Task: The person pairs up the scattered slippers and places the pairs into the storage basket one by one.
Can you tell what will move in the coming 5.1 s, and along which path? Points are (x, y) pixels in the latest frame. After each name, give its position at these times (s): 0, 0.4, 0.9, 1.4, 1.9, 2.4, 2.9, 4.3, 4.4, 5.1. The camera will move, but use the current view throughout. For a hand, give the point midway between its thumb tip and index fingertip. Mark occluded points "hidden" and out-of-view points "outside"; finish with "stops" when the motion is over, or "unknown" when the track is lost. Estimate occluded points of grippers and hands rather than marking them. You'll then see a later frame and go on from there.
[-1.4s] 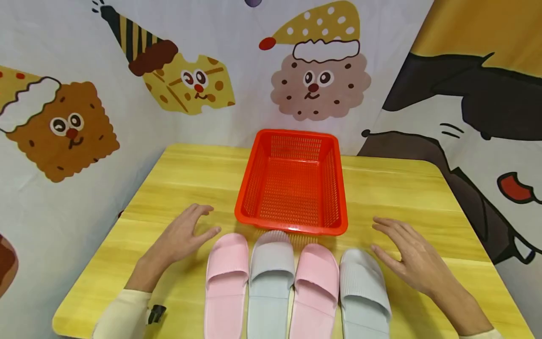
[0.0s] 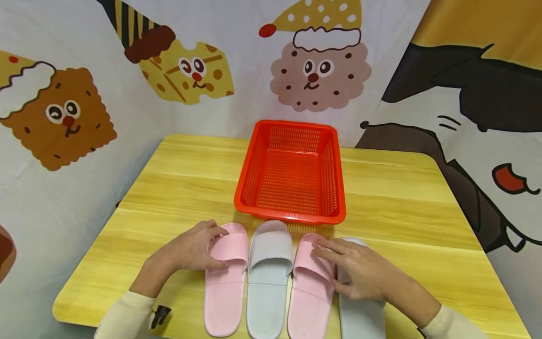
pink slipper: (226, 275) (226, 275) (226, 275) (226, 275) (226, 275) (223, 274) (222, 274) (222, 272) (222, 269) (221, 263)
pink slipper: (312, 285) (312, 285) (312, 285) (312, 285) (312, 285) (311, 286) (312, 287) (311, 288) (311, 287) (315, 271)
left hand: (229, 254) (229, 254) (229, 253) (227, 251) (222, 255) (234, 251) (226, 254) (220, 260) (218, 259) (210, 263)
right hand: (324, 270) (319, 270) (318, 272) (317, 274) (315, 276) (315, 276) (317, 277) (318, 280) (319, 278) (324, 264)

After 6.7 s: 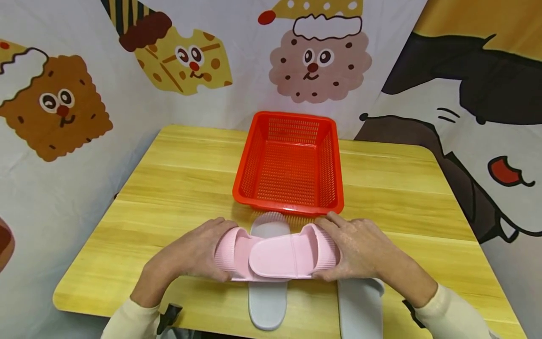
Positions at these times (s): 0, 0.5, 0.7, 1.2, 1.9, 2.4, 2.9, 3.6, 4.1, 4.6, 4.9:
pink slipper: (240, 253) (243, 253) (244, 251) (244, 251) (251, 250) (258, 246) (259, 245) (269, 250) (270, 249) (271, 249) (275, 249)
pink slipper: (302, 254) (299, 253) (299, 251) (294, 253) (296, 253) (298, 250) (295, 247) stops
left hand: (236, 256) (243, 257) (244, 256) (249, 257) (254, 255) (263, 248) (264, 247) (275, 251) (276, 251) (275, 251) (280, 251)
right hand: (315, 251) (313, 250) (311, 250) (306, 251) (307, 251) (310, 249) (307, 247) (300, 247) stops

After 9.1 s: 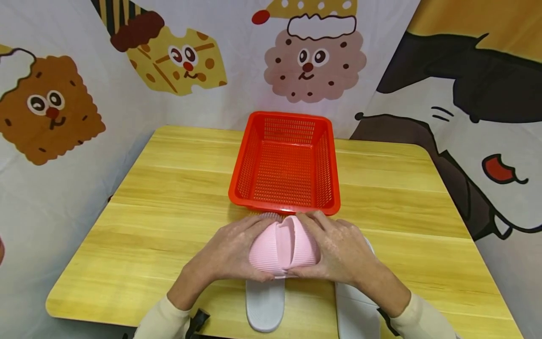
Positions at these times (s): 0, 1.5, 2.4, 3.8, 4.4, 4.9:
pink slipper: (270, 248) (265, 251) (262, 249) (258, 231) (260, 217) (261, 211)
pink slipper: (288, 245) (288, 244) (287, 241) (283, 223) (285, 209) (286, 204)
left hand: (277, 249) (272, 249) (269, 247) (265, 231) (267, 216) (267, 211)
right hand: (293, 244) (328, 192) (331, 194) stops

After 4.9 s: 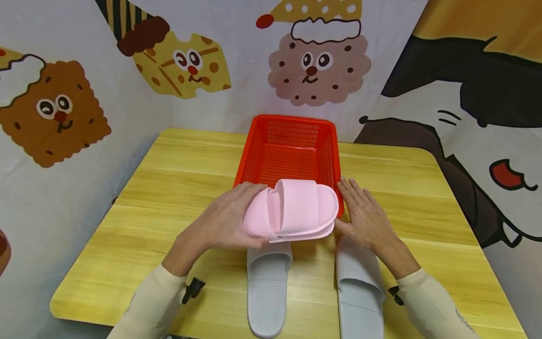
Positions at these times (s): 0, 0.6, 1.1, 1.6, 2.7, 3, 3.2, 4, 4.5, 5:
pink slipper: (263, 215) (264, 206) (264, 201) (265, 196) (266, 185) (266, 182) (267, 182) (270, 177) stops
pink slipper: (288, 208) (289, 196) (287, 191) (286, 187) (286, 172) (285, 170) (286, 170) (287, 164) (287, 162) (287, 157)
left hand: (269, 215) (270, 206) (270, 201) (270, 196) (268, 184) (268, 182) (270, 182) (271, 176) (274, 175) (277, 175)

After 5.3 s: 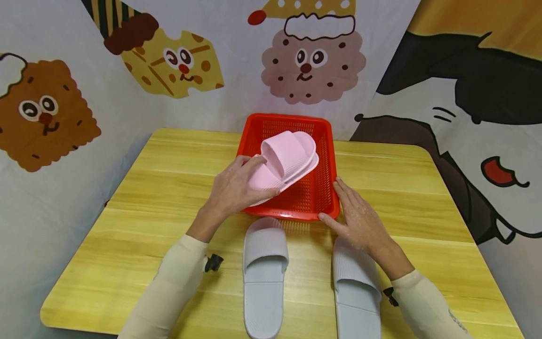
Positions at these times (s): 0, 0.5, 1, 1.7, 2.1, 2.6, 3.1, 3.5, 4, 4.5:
pink slipper: (267, 176) (268, 172) (272, 171) (274, 172) (273, 173) (273, 176) (271, 184) (272, 186) (275, 183) (275, 183)
pink slipper: (282, 159) (281, 154) (284, 155) (282, 153) (278, 154) (276, 160) (273, 163) stops
left hand: (273, 176) (272, 171) (275, 169) (279, 167) (279, 168) (275, 175) (271, 176) (268, 176) (273, 175) unknown

